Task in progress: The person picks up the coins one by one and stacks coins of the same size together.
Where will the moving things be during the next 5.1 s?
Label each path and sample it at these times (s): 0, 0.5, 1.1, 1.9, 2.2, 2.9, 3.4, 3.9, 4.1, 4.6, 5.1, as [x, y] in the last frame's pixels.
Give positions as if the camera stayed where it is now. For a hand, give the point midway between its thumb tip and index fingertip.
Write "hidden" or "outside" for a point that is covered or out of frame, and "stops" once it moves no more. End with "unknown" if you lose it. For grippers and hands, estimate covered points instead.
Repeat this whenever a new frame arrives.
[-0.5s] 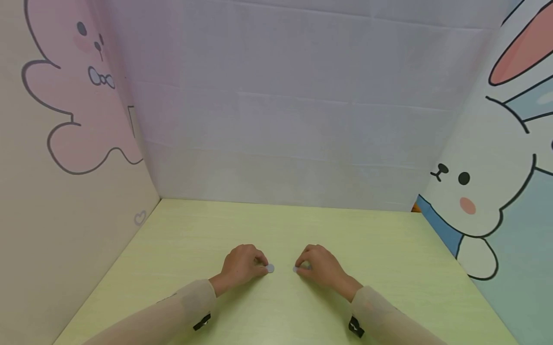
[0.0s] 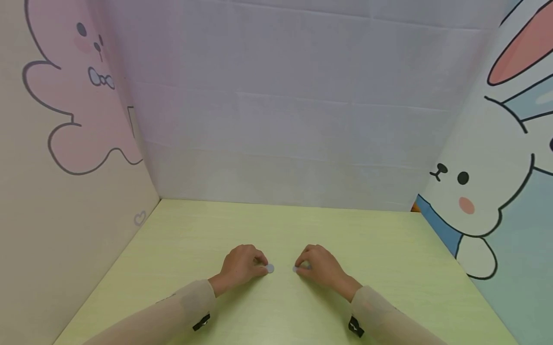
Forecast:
left hand: [266, 270] [277, 267] [289, 270] [294, 269] stops
right hand: [294, 270] [294, 269] [295, 269] [295, 269] [296, 268] [313, 265] [312, 268] [310, 268] [309, 267] [308, 269] [304, 268]

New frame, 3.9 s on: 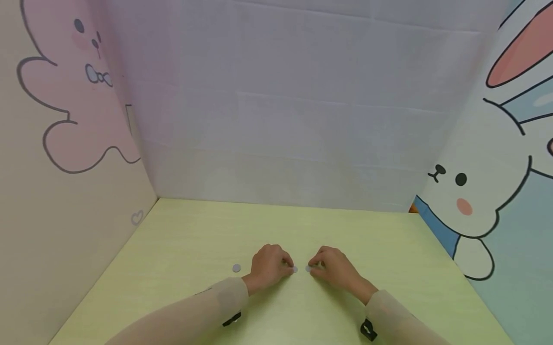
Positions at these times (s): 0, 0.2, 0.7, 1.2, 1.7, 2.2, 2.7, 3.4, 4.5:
small silver coin: [308, 269] [309, 269] [307, 268] [303, 268] [296, 269] stops
right hand: [308, 268] [307, 268] [306, 269] [302, 269] [295, 268] stops

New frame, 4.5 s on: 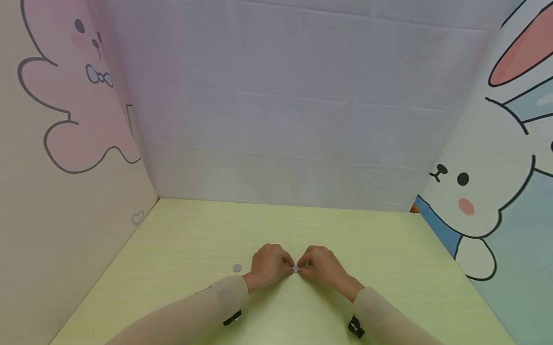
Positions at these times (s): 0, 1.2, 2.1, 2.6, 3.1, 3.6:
small silver coin: hidden [331, 280] [330, 279] [312, 270] [299, 267] [297, 266]
right hand: [296, 269] [331, 278] [328, 280] [311, 270] [299, 268] [296, 267]

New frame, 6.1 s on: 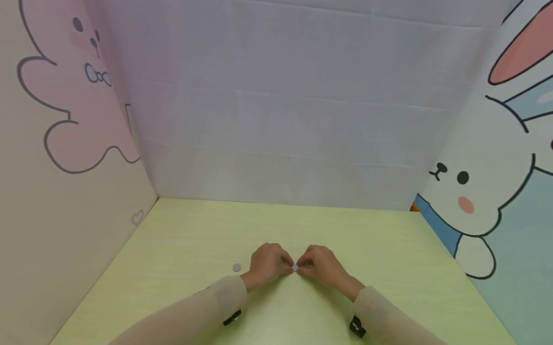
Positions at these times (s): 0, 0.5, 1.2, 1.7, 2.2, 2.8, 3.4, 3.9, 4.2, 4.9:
small silver coin: hidden [323, 254] [323, 254] [323, 249] [323, 249] [306, 256] [296, 260] stops
right hand: [295, 269] [310, 257] [322, 253] [321, 249] [321, 250] [306, 257] [296, 260] stops

